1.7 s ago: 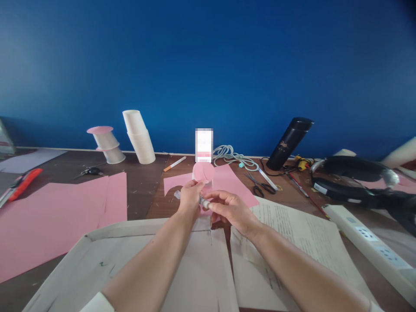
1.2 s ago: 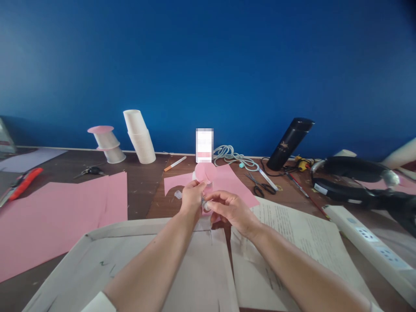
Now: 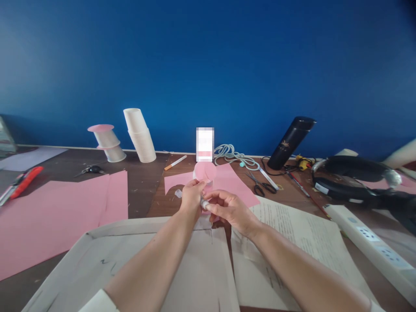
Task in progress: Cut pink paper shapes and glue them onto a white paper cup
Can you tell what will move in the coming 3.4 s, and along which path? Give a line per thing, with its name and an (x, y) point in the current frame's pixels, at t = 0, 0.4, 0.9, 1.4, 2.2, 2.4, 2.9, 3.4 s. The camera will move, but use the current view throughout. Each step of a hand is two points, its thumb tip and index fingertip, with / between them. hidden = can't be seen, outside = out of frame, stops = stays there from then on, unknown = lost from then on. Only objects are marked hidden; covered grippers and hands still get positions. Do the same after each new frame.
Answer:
pink paper circle: (205, 172) (205, 171) (206, 170) (220, 175) (226, 182) (227, 184) stops
small white glue tube: (204, 204) (204, 203) (206, 203) (206, 208) (206, 215) (206, 217) stops
left hand: (210, 180)/(206, 184) (209, 180)/(206, 183) (211, 179)/(206, 182) (223, 185)/(217, 187) (221, 190)/(219, 195) (221, 191)/(218, 196) stops
right hand: (208, 205)/(205, 200) (208, 205)/(205, 199) (212, 200)/(210, 195) (227, 186)/(224, 181) (226, 192)/(223, 186) (226, 192)/(223, 187) stops

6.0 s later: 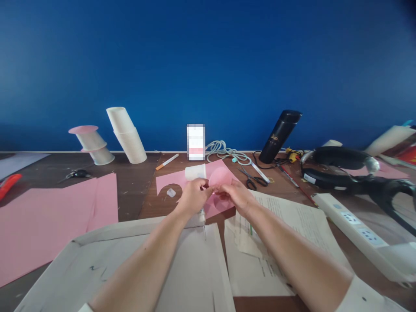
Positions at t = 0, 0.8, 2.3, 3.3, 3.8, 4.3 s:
pink paper circle: (220, 180) (219, 178) (215, 175) (215, 176) (215, 177) (211, 174)
left hand: (217, 185)/(211, 193) (213, 184)/(207, 193) (212, 182)/(207, 190) (212, 182)/(211, 188) (213, 183)/(211, 187) (211, 181)/(210, 184)
right hand: (218, 187)/(215, 187) (219, 186)/(218, 186) (215, 184)/(221, 192) (215, 184)/(222, 193) (213, 185)/(219, 194) (214, 180)/(212, 190)

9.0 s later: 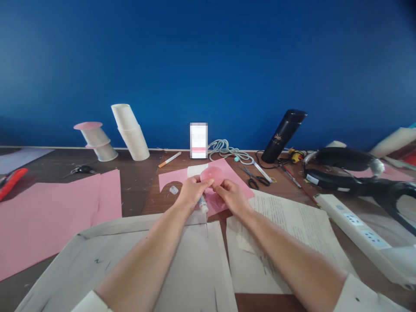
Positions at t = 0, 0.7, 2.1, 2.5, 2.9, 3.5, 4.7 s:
pink paper circle: (212, 176) (210, 177) (223, 182) (224, 182) (222, 183) (219, 188) (222, 189)
small white glue tube: (203, 205) (202, 203) (197, 203) (178, 197) (163, 188) (179, 192) (220, 180)
left hand: (214, 180)/(212, 182) (214, 179)/(209, 182) (202, 176)/(199, 164) (179, 169)/(178, 174) (162, 164)/(163, 169) (181, 168)/(182, 171) (182, 181)/(179, 179)
right hand: (213, 184)/(218, 191) (214, 182)/(216, 191) (225, 177)/(223, 176) (227, 177)/(224, 176) (225, 178)/(222, 177) (221, 181)/(221, 173) (219, 178)/(218, 186)

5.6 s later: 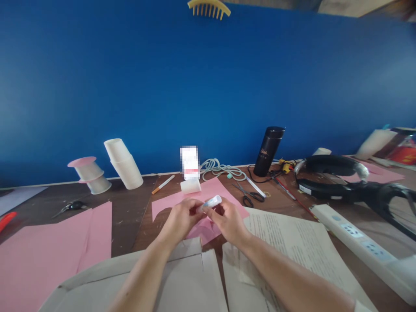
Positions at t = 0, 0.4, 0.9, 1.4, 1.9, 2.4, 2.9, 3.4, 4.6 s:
small white glue tube: (213, 202) (213, 200) (231, 190) stops
white paper cup: (190, 186) (190, 186) (190, 186) (190, 186) (190, 186) (184, 189) (180, 193) (182, 196) (190, 204)
left hand: (205, 211)/(205, 209) (208, 208)/(206, 209) (186, 200)/(188, 195) (186, 198)/(183, 184) (190, 202)/(189, 176) (186, 199)/(179, 184) (188, 203)/(180, 186) (189, 205)/(182, 187) (187, 213)/(189, 196)
right hand: (206, 208)/(206, 207) (206, 205)/(209, 207) (238, 185)/(237, 193) (211, 207)/(210, 199) (206, 224)/(209, 203) (206, 221)/(212, 200) (214, 204)/(219, 198) (214, 205)/(219, 201) (219, 203)/(222, 204)

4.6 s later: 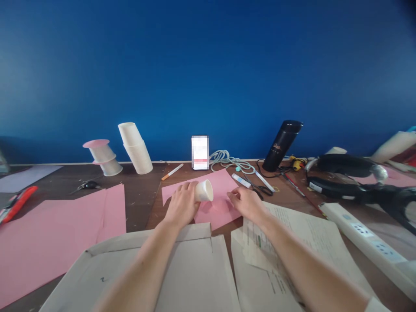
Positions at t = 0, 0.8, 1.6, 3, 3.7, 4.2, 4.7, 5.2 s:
small white glue tube: (241, 180) (241, 180) (241, 180) (241, 180) (241, 180) (241, 180) (240, 181) (238, 171)
white paper cup: (203, 191) (201, 197) (200, 197) (188, 191) stops
left hand: (197, 200)/(199, 184) (189, 204)/(199, 189) (190, 203)/(196, 191) (207, 195)/(210, 190) (207, 205)/(206, 194) (212, 202)/(214, 196) (214, 202)/(215, 202) (214, 194)/(209, 187)
right hand: (228, 193)/(231, 195) (228, 194)/(227, 195) (225, 208)/(219, 189) (232, 185)/(230, 183) (231, 185)/(229, 185) (229, 188)/(227, 187) (247, 183)/(247, 174) (248, 175)/(244, 174)

